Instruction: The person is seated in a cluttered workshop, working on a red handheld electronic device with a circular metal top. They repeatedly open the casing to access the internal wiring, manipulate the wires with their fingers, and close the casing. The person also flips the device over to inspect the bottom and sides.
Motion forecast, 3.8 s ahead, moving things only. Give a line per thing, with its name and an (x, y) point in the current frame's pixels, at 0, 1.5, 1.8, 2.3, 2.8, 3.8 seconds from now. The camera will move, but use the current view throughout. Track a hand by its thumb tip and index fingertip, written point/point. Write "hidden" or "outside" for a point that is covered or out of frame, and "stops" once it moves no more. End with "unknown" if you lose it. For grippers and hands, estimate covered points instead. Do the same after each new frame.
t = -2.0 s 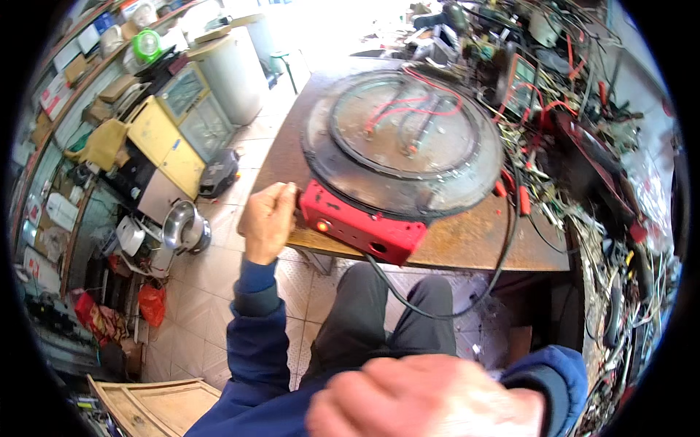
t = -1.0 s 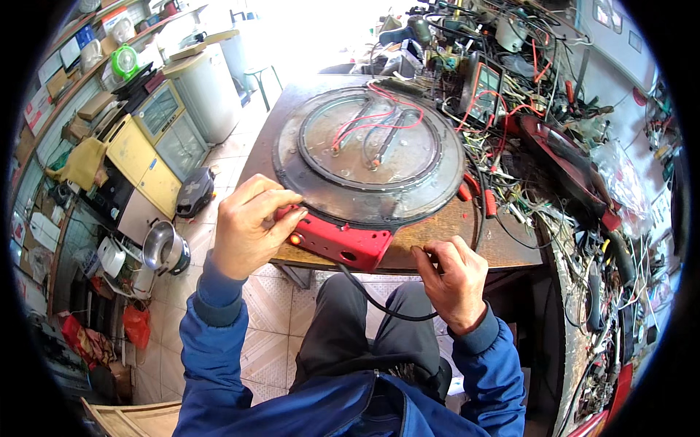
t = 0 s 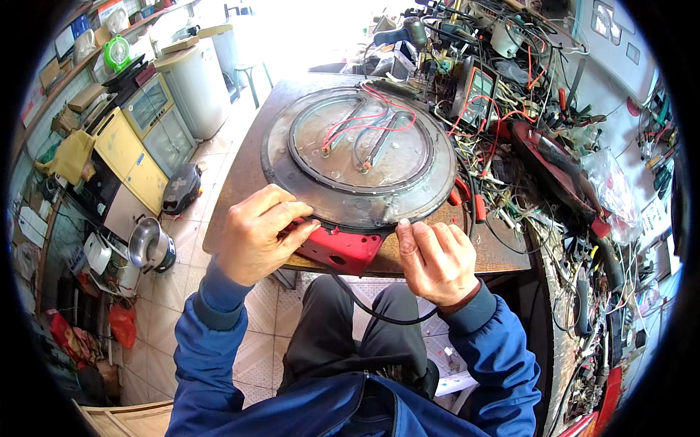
left hand: (312, 224)/(307, 210) (310, 199)/(312, 186) (308, 181)/(310, 167) (309, 176)/(309, 160) (310, 176)/(311, 160) (314, 208)/(313, 198)
right hand: (410, 245)/(406, 219) (425, 209)/(419, 197) (372, 256)/(401, 204) (360, 247)/(390, 186) (363, 230)/(386, 186) (396, 277)/(402, 252)

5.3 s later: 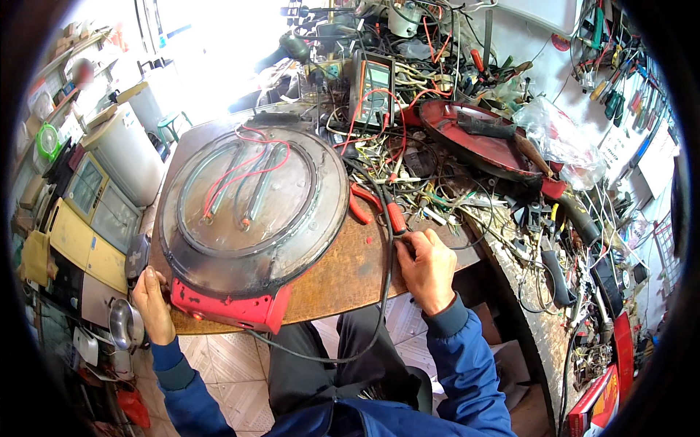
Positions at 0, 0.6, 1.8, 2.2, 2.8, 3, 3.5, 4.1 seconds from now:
left hand: (146, 267)/(161, 284) (142, 269)/(154, 286) (171, 249)/(181, 256) (170, 263)/(179, 276) (177, 276)/(189, 283) (173, 279)/(185, 275) (208, 314)/(194, 266) (209, 298)/(198, 253)
right hand: (400, 244)/(407, 241) (408, 261)/(415, 253) (430, 282)/(431, 259) (421, 289)/(419, 274) (422, 285)/(419, 278) (422, 286)/(419, 278) (418, 292)/(415, 280) (296, 321)/(306, 271)

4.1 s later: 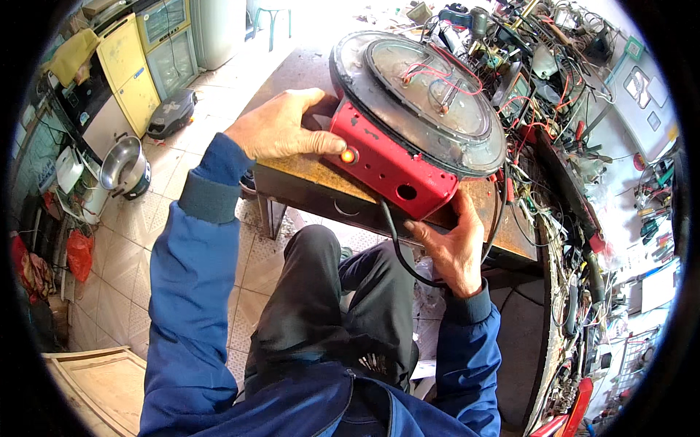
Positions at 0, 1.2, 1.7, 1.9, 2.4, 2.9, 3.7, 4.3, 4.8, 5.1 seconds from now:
red electric griddle with round metal lid: (410, 122) (445, 107) (446, 106) (450, 107) (464, 91) (487, 77) (488, 72) (483, 92) (474, 104) (474, 105)
left hand: (343, 150)/(338, 106) (412, 140)/(391, 94) (421, 141)/(397, 93) (427, 144)/(400, 94) (456, 97)/(437, 78) (486, 52)/(455, 34) (481, 58)/(453, 59) (480, 96)/(447, 71) (471, 142)/(428, 96) (472, 147)/(427, 94)
right hand: (405, 225)/(438, 185) (474, 189)/(490, 163) (476, 185)/(494, 161) (481, 187)/(500, 162) (514, 163)/(517, 141) (538, 149)/(539, 129) (523, 181)/(529, 167) (526, 185)/(557, 169) (515, 188)/(563, 143) (521, 189)/(554, 135)

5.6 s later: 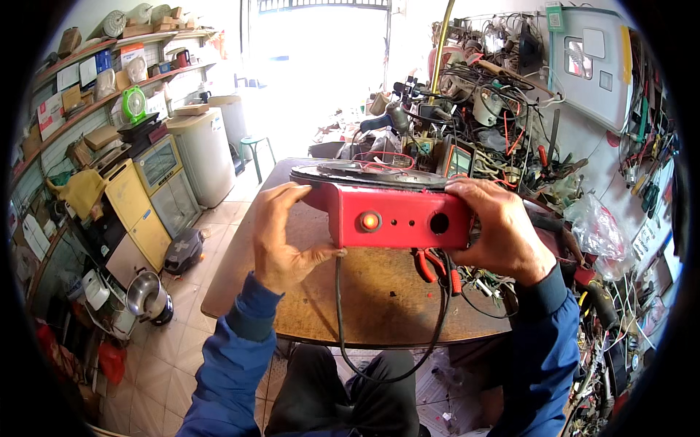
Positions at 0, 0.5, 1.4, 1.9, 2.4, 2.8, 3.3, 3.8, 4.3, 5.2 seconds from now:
red electric griddle with round metal lid: (383, 204) (397, 186) (395, 145) (395, 141) (397, 141) (396, 142) (399, 144) (390, 140) (385, 213) (364, 240)
black power cord with plug: (385, 380) (385, 380) (385, 380) (385, 380) (385, 380) (385, 380) (385, 380) (385, 380) (385, 380) (411, 144)
left hand: (346, 252)/(303, 186) (361, 227)/(335, 149) (359, 151)/(340, 122) (357, 143)/(341, 117) (361, 141)/(342, 120) (365, 142)/(346, 113) (367, 138)/(349, 115) (336, 132)/(326, 103) (336, 211)/(323, 177) (313, 302)/(321, 292)
right hand: (452, 247)/(453, 189) (453, 219)/(451, 165) (441, 183)/(446, 120) (492, 141)/(486, 127) (426, 248)/(429, 250) (411, 280)/(415, 276) (424, 291)/(428, 286) (438, 310)/(441, 306) (440, 308)/(444, 306) (413, 159)/(424, 160)

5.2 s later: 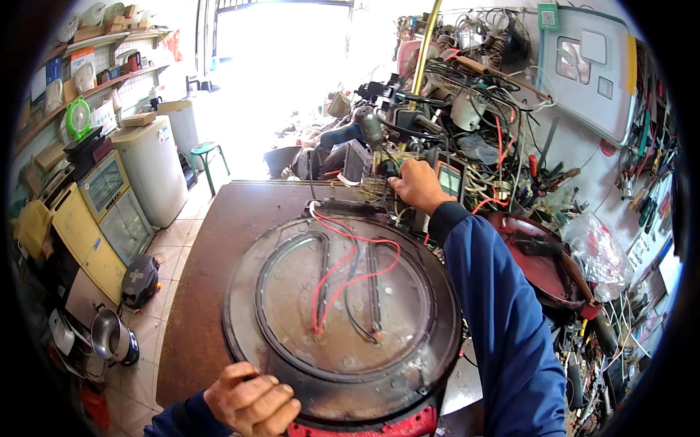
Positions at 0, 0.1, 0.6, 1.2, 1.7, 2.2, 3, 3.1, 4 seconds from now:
red electric griddle with round metal lid: (341, 322) (339, 319) (338, 328) (345, 337) (332, 329) (331, 330) (309, 336) (308, 337) (307, 346)
black power cord with plug: (394, 169) (384, 167) (417, 164) outside stops
left hand: (287, 407)/(296, 404) (292, 409)/(300, 407) (293, 408)/(304, 407) (276, 400)/(291, 392) (238, 395)/(242, 370) (211, 270)/(220, 257) (183, 269)/(196, 259) (180, 269)/(190, 256) (184, 271)/(202, 266)
right hand: (390, 181)/(404, 181) (384, 178)/(399, 178) (385, 183)/(417, 192) (455, 259)/(444, 254) (437, 276)/(425, 262) (444, 286)/(424, 260) (434, 297)/(409, 264) (433, 300)/(409, 265) (413, 311)/(414, 271)

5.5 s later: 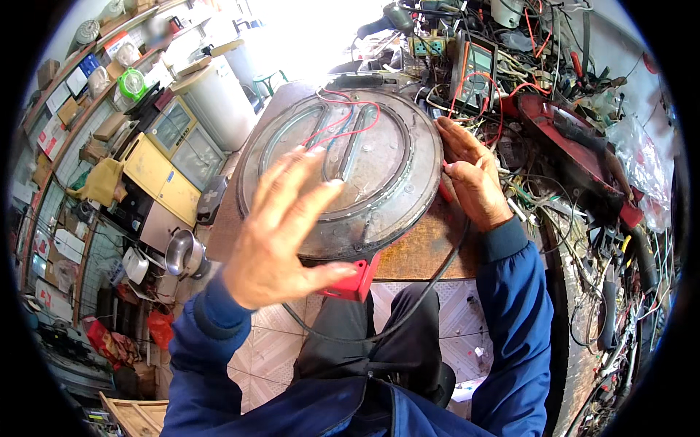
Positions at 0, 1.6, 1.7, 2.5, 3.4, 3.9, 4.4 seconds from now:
red electric griddle with round metal lid: (341, 184) (336, 185) (336, 186) (331, 181) (327, 181) (325, 184) (324, 187)
left hand: (346, 266)/(338, 181) (322, 260)/(312, 238) (322, 261)/(313, 239) (335, 273)/(340, 257) (333, 264)/(335, 251) (339, 268)/(338, 256) (342, 265)/(339, 251)
right hand: (448, 171)/(439, 119) (435, 167)/(432, 133) (436, 168)/(433, 133) (453, 173)/(442, 156) (453, 167)/(444, 156) (441, 203)/(429, 169) (394, 259)/(377, 231)

